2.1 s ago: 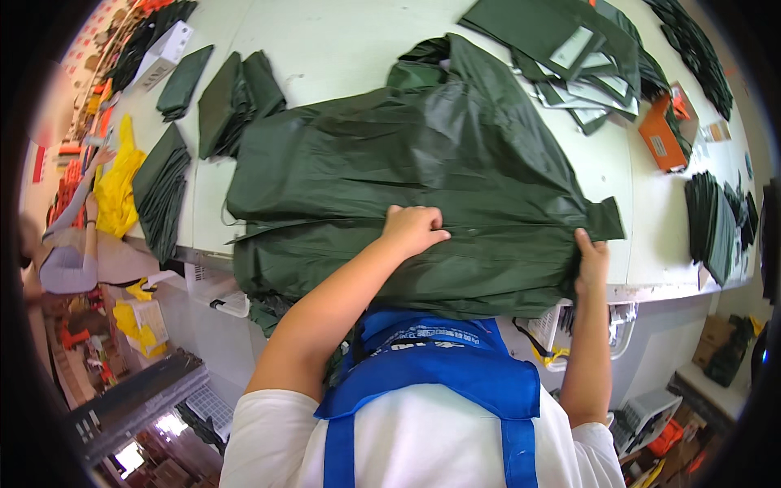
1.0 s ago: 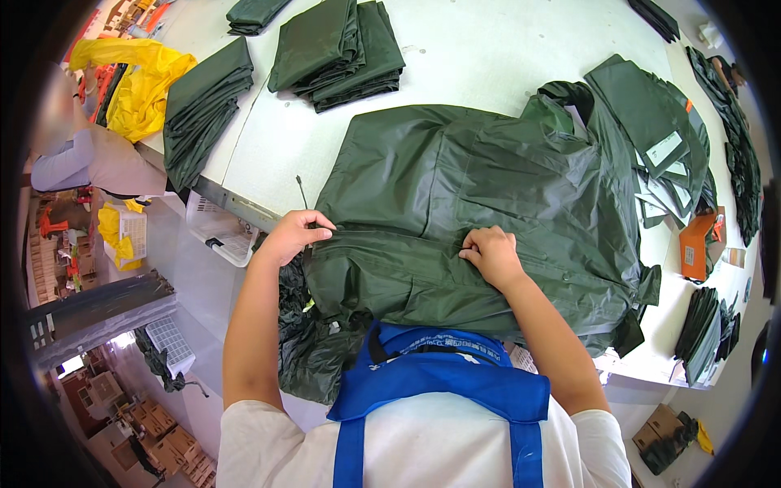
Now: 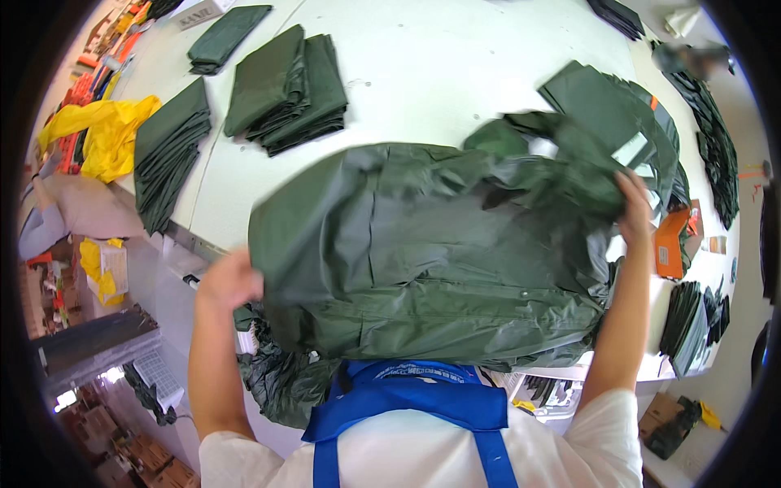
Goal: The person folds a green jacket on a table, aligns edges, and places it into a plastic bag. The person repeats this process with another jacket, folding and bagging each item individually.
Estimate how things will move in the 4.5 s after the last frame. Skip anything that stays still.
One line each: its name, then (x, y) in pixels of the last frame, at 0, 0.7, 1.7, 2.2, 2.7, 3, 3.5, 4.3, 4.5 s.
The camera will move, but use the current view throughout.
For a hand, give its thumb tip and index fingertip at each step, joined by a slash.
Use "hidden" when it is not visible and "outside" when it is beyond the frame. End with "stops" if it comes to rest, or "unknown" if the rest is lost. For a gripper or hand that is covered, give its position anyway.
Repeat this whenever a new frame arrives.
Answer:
dark green hooded rain jacket: (433, 250) (442, 273) (452, 218) (593, 163) hidden (522, 121) (509, 182) (509, 182) (515, 199)
left hand: (263, 287)/(285, 253) (212, 258)/(221, 222) unknown
right hand: (623, 186)/(620, 177) (693, 323)/(688, 292) (743, 342)/(736, 344) unknown

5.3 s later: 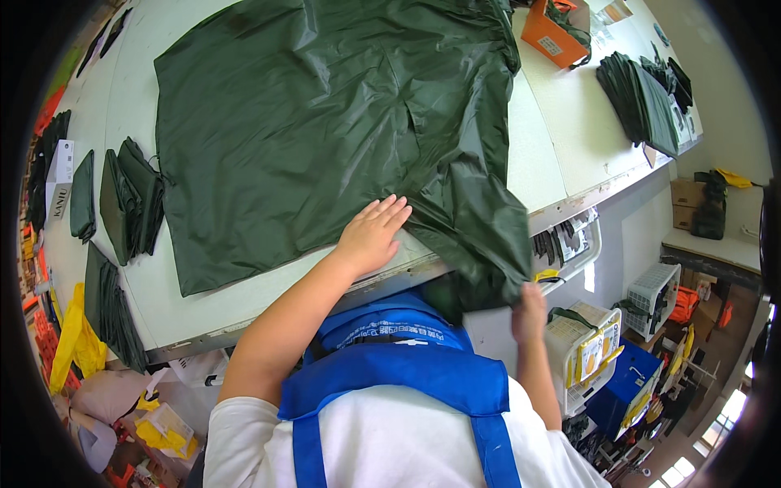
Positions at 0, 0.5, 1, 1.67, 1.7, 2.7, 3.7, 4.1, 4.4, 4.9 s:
dark green hooded rain jacket: (348, 134) (352, 127) (341, 111) (332, 124) (324, 127) (294, 119) (327, 112) (331, 120) (332, 122) (326, 130)
left hand: (395, 242)/(410, 210) (410, 257)/(413, 219) (390, 227)/(385, 214) (237, 284)/(228, 288) (230, 277)/(221, 281) (306, 230)/(262, 188) (214, 283)/(199, 236) (228, 288)/(225, 250) (224, 278)/(193, 266) (185, 300)/(180, 293)
right hand: (516, 285)/(508, 279) (560, 285)/(537, 281) (464, 108)/(455, 73) (488, 89)/(489, 75) (472, 96)/(471, 82) (361, 161)/(312, 162) (397, 227)/(362, 201) (400, 211)/(391, 175) (400, 197)/(398, 163) (402, 196)/(400, 162)

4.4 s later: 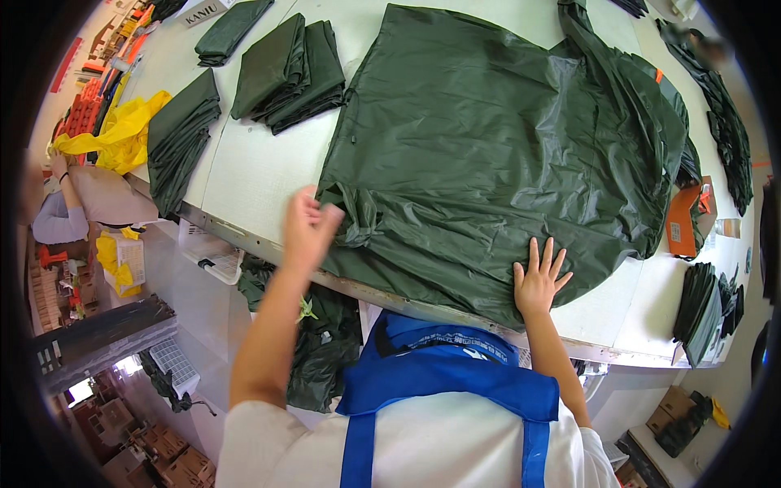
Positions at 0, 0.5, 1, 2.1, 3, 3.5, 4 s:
dark green hooded rain jacket: (500, 165) (489, 167) (486, 162) (497, 187) (523, 169) (491, 224) (495, 202)
left hand: (342, 218)/(317, 183) (281, 202)/(279, 193) (311, 175)/(314, 179) (302, 282)/(307, 273) (326, 188)/(327, 184) (295, 202)/(290, 186) (329, 113)/(326, 118)

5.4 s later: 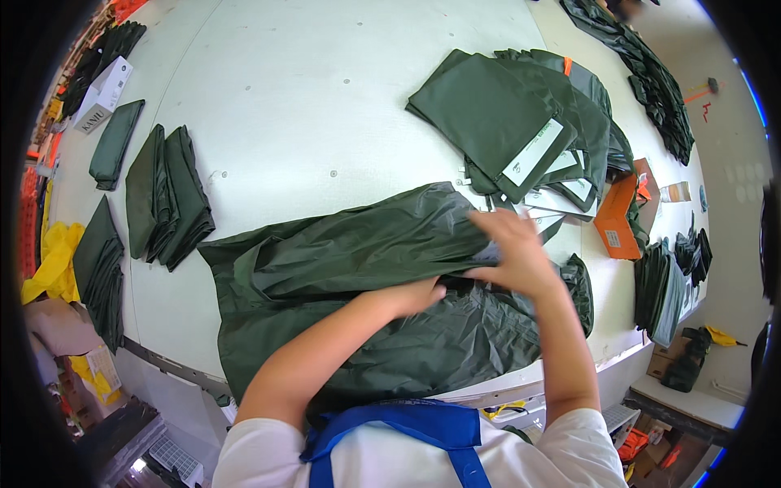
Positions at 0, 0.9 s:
dark green hooded rain jacket: (390, 299) (410, 296)
left hand: (445, 289)/(447, 261) (450, 197)/(437, 193)
right hand: (475, 275)/(476, 221) (532, 291)/(529, 278)

